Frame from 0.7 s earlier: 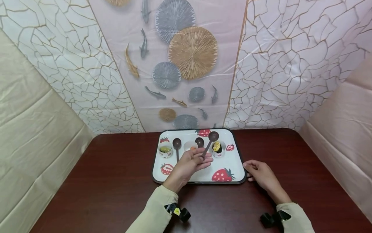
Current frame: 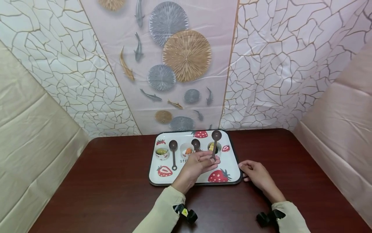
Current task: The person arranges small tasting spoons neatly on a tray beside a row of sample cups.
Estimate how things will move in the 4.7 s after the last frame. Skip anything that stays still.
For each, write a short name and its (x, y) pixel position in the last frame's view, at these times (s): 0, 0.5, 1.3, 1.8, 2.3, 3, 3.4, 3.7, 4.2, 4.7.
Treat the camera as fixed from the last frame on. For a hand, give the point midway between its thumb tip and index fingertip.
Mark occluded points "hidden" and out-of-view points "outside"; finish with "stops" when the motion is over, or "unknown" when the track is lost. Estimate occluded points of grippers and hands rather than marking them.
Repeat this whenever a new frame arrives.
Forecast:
dark brown plastic spoon: (215, 146) (223, 146) (227, 150) stops
left hand: (218, 156) (227, 159) (234, 161) (233, 162) (232, 164) (224, 166) (205, 170) (185, 163) (169, 161) (156, 162)

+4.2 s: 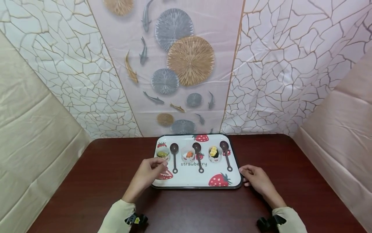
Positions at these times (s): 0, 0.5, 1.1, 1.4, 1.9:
left hand: (171, 163) (157, 164) (156, 168) stops

